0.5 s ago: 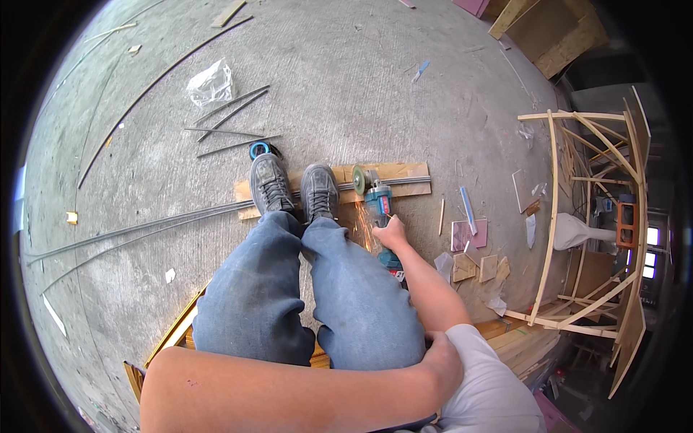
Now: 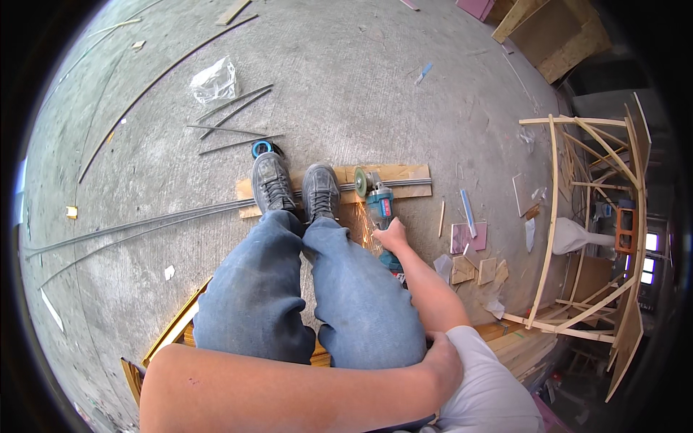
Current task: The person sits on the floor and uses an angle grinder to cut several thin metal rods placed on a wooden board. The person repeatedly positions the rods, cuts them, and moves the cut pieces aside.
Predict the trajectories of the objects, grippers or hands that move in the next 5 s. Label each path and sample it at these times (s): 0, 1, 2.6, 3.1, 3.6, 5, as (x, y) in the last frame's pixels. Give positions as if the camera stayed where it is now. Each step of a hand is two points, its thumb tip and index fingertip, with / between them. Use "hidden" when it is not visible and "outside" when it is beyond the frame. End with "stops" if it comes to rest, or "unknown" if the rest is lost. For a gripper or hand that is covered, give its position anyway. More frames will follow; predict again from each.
teal cordless angle grinder: (381, 212) (384, 215) (382, 208) (384, 209) (385, 210) (433, 200)
right hand: (375, 230)/(389, 225) (377, 233)/(390, 228) (376, 225)/(389, 221) (377, 227)/(390, 223) (377, 228)/(390, 224) (419, 206)/(427, 200)

